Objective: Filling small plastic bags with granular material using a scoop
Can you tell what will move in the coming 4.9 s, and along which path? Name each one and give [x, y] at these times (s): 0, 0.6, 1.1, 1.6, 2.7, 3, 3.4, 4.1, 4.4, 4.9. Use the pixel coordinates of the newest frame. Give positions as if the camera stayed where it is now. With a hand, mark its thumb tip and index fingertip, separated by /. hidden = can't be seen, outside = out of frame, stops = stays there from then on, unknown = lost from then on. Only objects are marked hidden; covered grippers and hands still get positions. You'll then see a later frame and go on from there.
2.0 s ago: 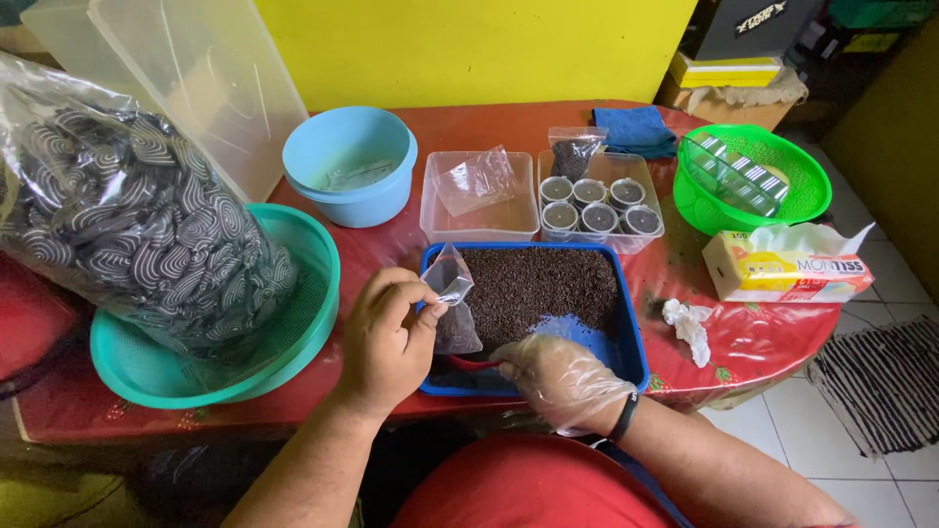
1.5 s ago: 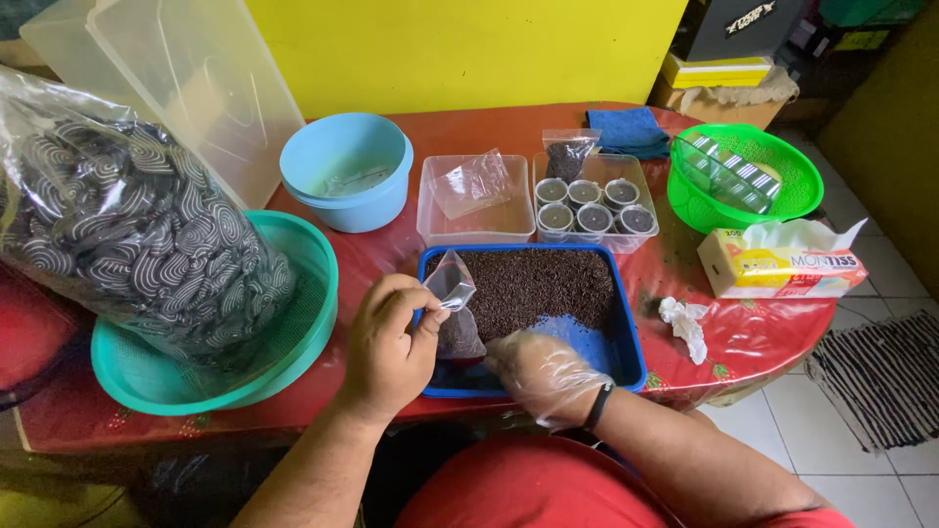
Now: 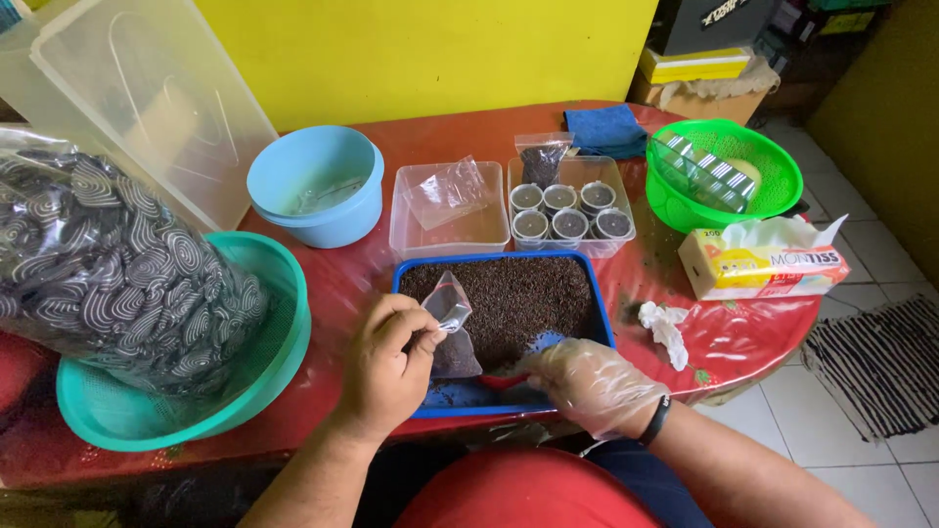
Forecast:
small clear zip bag: [450, 329] [482, 345] [486, 347] [483, 341] [487, 340] [487, 340] [490, 339] [486, 344] [487, 344] [495, 350]
red plastic spoon: [503, 380] [545, 331] [553, 327] [560, 277] [566, 315] [568, 316] [562, 316] [515, 311] [546, 325] [541, 342]
left hand: [436, 325]/[433, 329] [464, 355]/[465, 358] [467, 362]/[466, 360] [464, 356]/[464, 354] [468, 358]/[465, 349] [469, 357]/[465, 346] [473, 355]/[468, 341] [474, 356]/[476, 348] stops
right hand: [535, 382]/[510, 366] [589, 329]/[569, 321] [584, 327]/[567, 316] [595, 277]/[576, 276] [576, 312]/[572, 305] [592, 319]/[589, 313] [581, 322]/[579, 315] [566, 337]/[553, 332] [588, 323]/[586, 339] [560, 336]/[556, 337]

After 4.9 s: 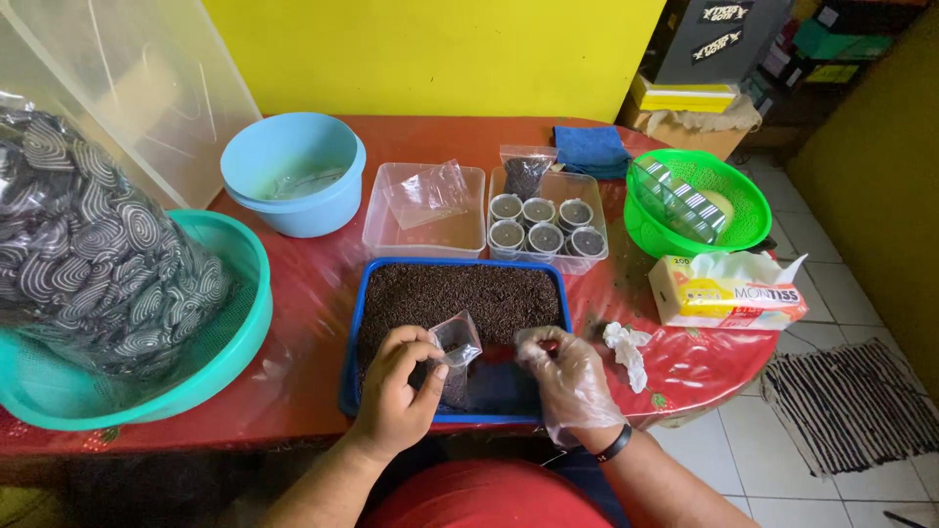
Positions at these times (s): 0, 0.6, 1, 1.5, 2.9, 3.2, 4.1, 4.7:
red plastic spoon: [506, 351] [502, 355] [505, 355] [511, 347] [513, 352] [510, 339] [513, 321] [510, 337]
right hand: [525, 346]/[522, 347] [520, 351]/[515, 349] [523, 352]/[519, 351] [530, 348]/[523, 342] [542, 345]/[532, 342] [533, 338]/[529, 334] [552, 332]/[546, 333] [532, 333]/[525, 328]

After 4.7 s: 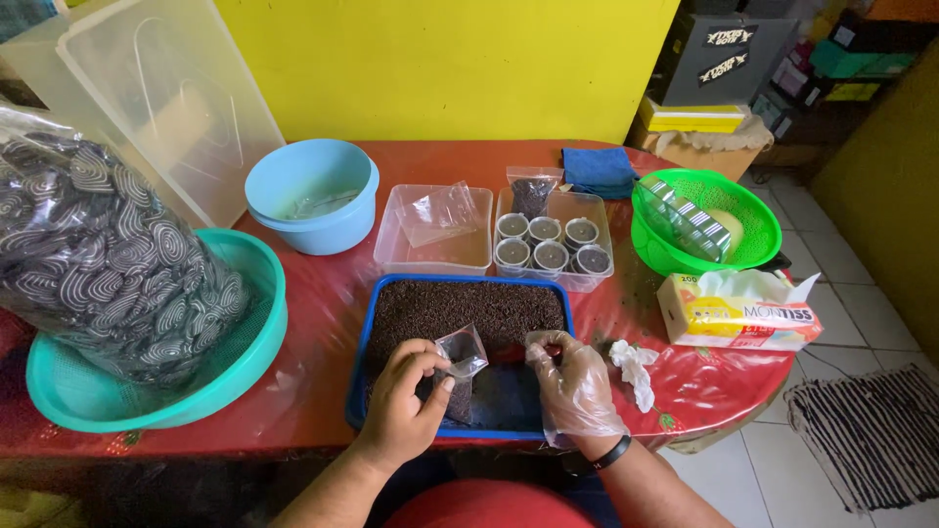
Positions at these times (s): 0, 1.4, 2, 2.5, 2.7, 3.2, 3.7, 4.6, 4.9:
red plastic spoon: [514, 352] [511, 352] [494, 329] [520, 415] [502, 405] [498, 384] [528, 384] [531, 334] [488, 333]
right hand: [536, 348]/[529, 343] [533, 345]/[528, 342] [536, 356]/[529, 355] [540, 384]/[535, 386] [520, 374]/[515, 378] [520, 363]/[514, 364] [556, 362]/[547, 362] [578, 344]/[578, 343] [533, 364]/[529, 362]

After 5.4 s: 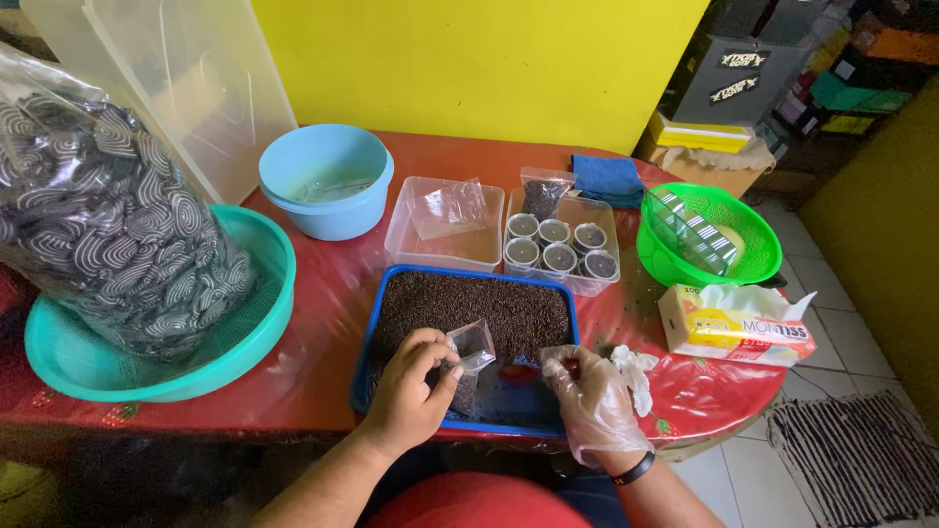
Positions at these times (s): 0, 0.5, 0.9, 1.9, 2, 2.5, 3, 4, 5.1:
red plastic spoon: [522, 371] [533, 350] [508, 323] [517, 352] [521, 351] [511, 325] [548, 374] [514, 330] [554, 344]
right hand: [549, 364]/[544, 359] [560, 350]/[554, 345] [551, 355]/[544, 358] [543, 353]/[538, 345] [547, 353]/[542, 345] [554, 359]/[550, 358] [580, 369]/[574, 363] [554, 369]/[548, 362] [589, 349]/[586, 356]

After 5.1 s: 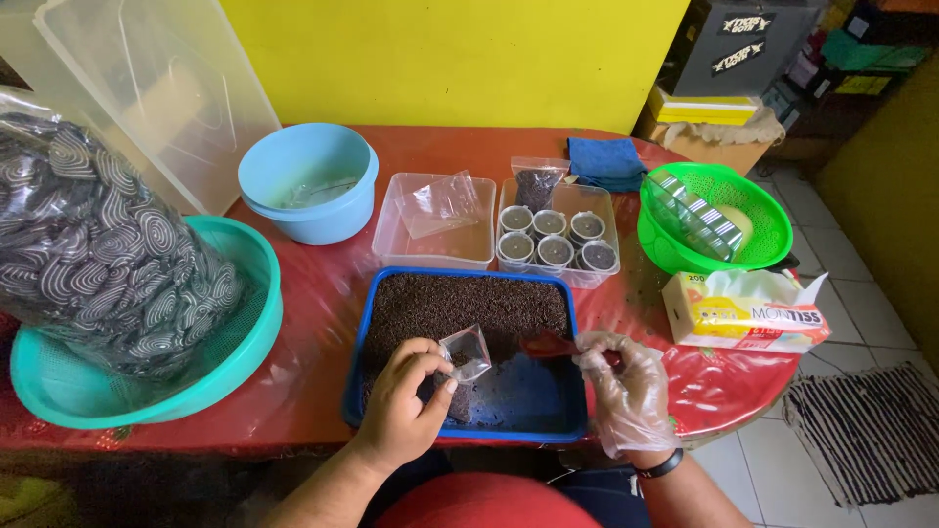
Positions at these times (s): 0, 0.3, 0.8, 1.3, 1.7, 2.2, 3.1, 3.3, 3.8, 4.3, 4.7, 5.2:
small clear zip bag: [465, 371] [463, 371] [457, 365] [449, 364] [447, 364] [450, 366] [453, 368] [454, 368] [455, 368] [455, 364] [450, 368] [457, 364]
red plastic spoon: [550, 346] [504, 337] [540, 380] [515, 374] [512, 350] [522, 355] [513, 382] [531, 383] [513, 352] [523, 337] [459, 333] [524, 386]
right hand: [587, 351]/[585, 358] [550, 364]/[550, 364] [572, 371]/[570, 364] [535, 353]/[531, 352] [544, 334]/[537, 335] [562, 327]/[551, 326] [528, 381]/[520, 374] [541, 371]/[539, 376] [523, 346]/[523, 346] [544, 337]/[535, 334] [497, 360]/[497, 368] [541, 380]/[541, 388]

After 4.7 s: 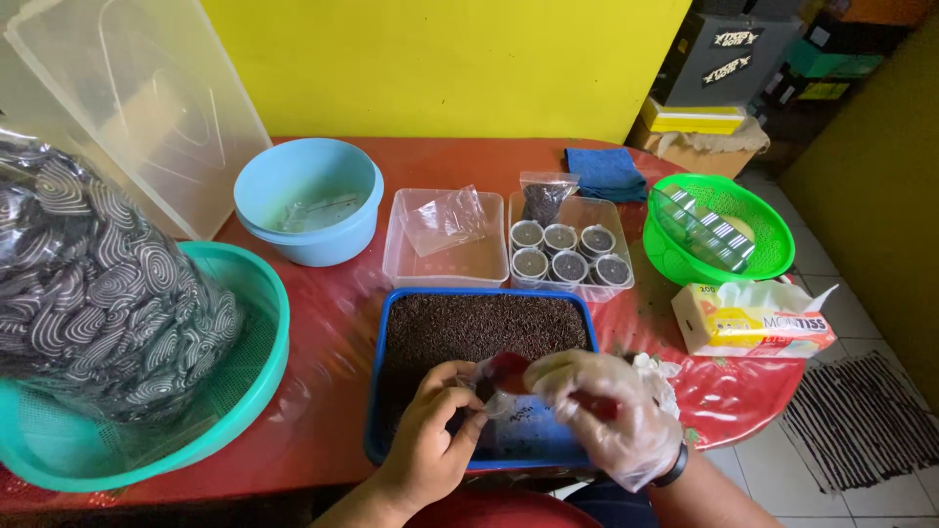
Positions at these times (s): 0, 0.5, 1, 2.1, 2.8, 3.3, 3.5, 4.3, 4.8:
red plastic spoon: [512, 373] [561, 415] [555, 414] [543, 414] [547, 375] [550, 369] [549, 365] [551, 372] [537, 377]
right hand: [559, 402]/[554, 409] [580, 409]/[578, 415] [579, 402]/[573, 410] [560, 415]/[555, 420] [562, 390]/[554, 388] [566, 380]/[561, 378] [565, 379]/[559, 378] [584, 377]/[580, 397] [553, 381]/[542, 380]

